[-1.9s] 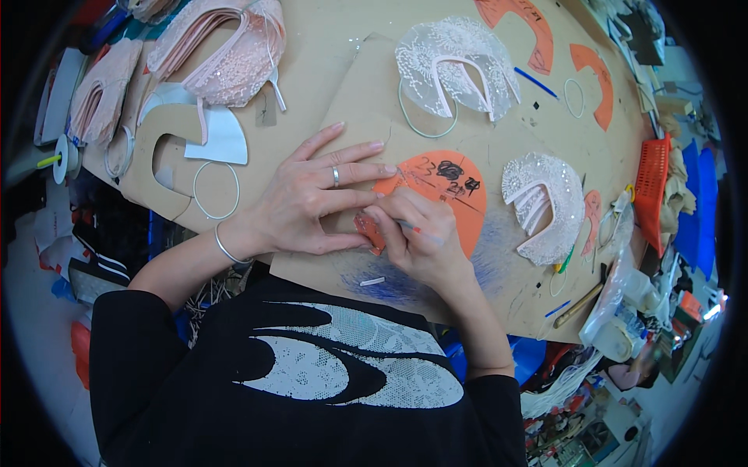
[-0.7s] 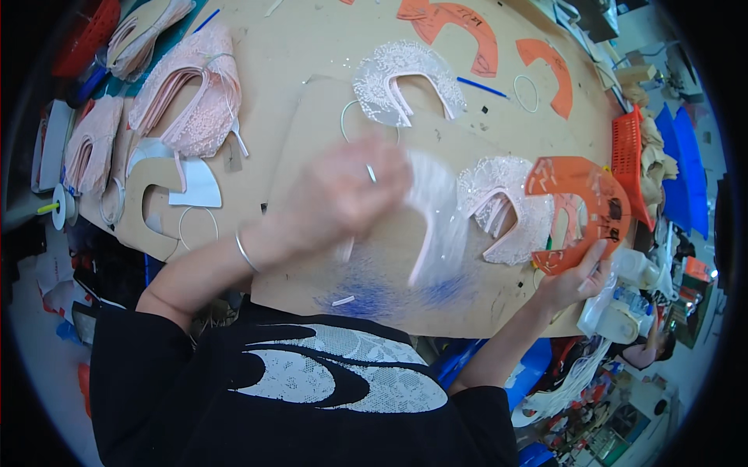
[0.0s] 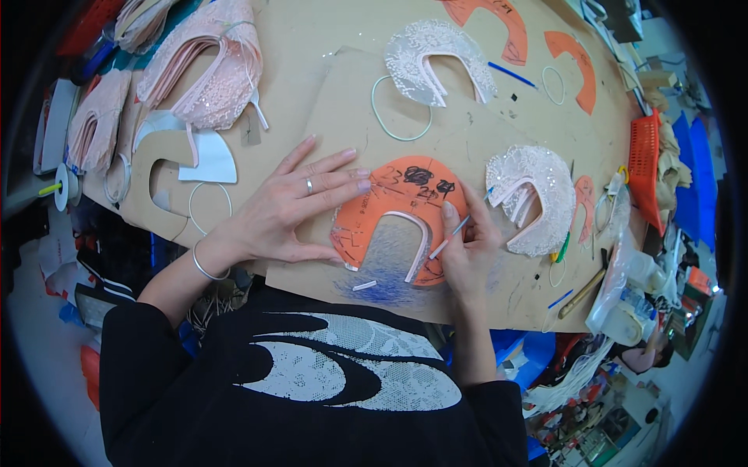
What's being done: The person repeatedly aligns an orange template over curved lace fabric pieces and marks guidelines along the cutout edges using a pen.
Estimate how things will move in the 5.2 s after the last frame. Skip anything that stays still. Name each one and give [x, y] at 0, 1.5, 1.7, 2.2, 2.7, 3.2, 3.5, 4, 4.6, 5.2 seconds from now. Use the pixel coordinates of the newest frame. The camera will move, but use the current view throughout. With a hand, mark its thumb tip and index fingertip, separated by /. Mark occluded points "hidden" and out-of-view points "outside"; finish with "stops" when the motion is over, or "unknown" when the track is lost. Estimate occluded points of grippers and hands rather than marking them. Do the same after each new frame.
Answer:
orange U-shaped template with black scribbles: [407, 196] [376, 193] [372, 195] [405, 186] [384, 193] [590, 201] [484, 190] [408, 191] [383, 196] [414, 183]
thin marking pen: [451, 236] [413, 190] [421, 189] [389, 239] [441, 226] [448, 222] [453, 220] [460, 217] [423, 176] [405, 220]
curved lace fabric piece: [409, 218] [409, 218] [409, 218] [389, 219] [368, 221] [539, 175] stops
curved lace fabric piece: [438, 43] [438, 43] [438, 43] [438, 43] [461, 50] [446, 182] [398, 190] [398, 190] [398, 190] hidden
left hand: [340, 259]/[369, 188] [339, 249]/[347, 220] [335, 247]/[346, 220] [334, 246]/[346, 220] [461, 62]/[444, 48] [409, 185]/[428, 161] [368, 242]/[377, 158] [348, 248]/[365, 204] stops
right hand: [442, 208]/[455, 179] [373, 192]/[371, 193] [374, 195]/[373, 197] [364, 232]/[358, 235] [400, 212]/[431, 187] [598, 228]/[603, 221] [524, 206]/[536, 184] [452, 194]/[466, 165] [382, 179]/[377, 180] [371, 216]/[369, 220]

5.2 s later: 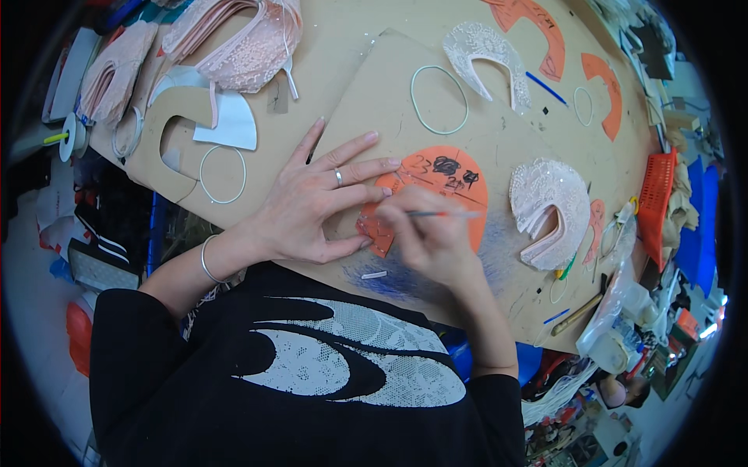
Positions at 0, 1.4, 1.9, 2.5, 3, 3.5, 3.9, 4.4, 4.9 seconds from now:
orange U-shaped template with black scribbles: [438, 179] [505, 190] [547, 201] [428, 179] [409, 174] [399, 182] [435, 175] [435, 177] [421, 172]
thin marking pen: [427, 214] hidden hidden [478, 192] [451, 168] [440, 174] [401, 226] [403, 231] hidden
curved lace fabric piece: hidden [483, 217] [517, 206] [552, 193] stops
curved lace fabric piece: [485, 47] [503, 62] [440, 178] [440, 178] hidden hidden hidden hidden hidden
left hand: [360, 232]/[383, 197] [460, 46]/[455, 41] [385, 243]/[412, 166] [357, 242]/[382, 201] [362, 234]/[378, 201] [359, 232]/[378, 201] [359, 232]/[381, 199] [358, 231]/[381, 200] [350, 240]/[378, 197]
right hand: [392, 205]/[390, 209] [527, 216]/[546, 204] [577, 219]/[593, 202] [453, 178]/[466, 152] [417, 170]/[412, 158] [399, 170]/[402, 173] [386, 208]/[386, 212] [378, 215]/[376, 220] [432, 188]/[465, 171]

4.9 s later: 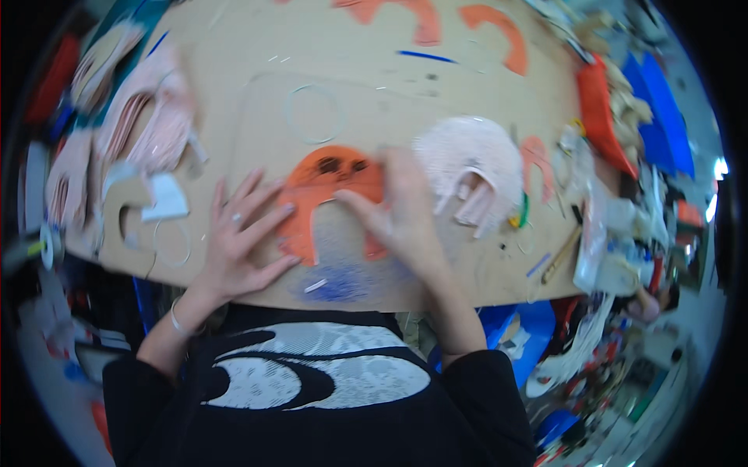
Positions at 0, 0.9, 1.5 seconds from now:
orange U-shaped template with black scribbles: [331, 181] [541, 180] hidden
stack of pink lace pieces: [470, 167] [464, 171] [523, 188]
left hand: [294, 262]/[300, 217] [457, 160]/[495, 126] [494, 174]/[556, 148]
right hand: [345, 191]/[370, 165] [561, 211]/[562, 206] [510, 184]/[527, 161]

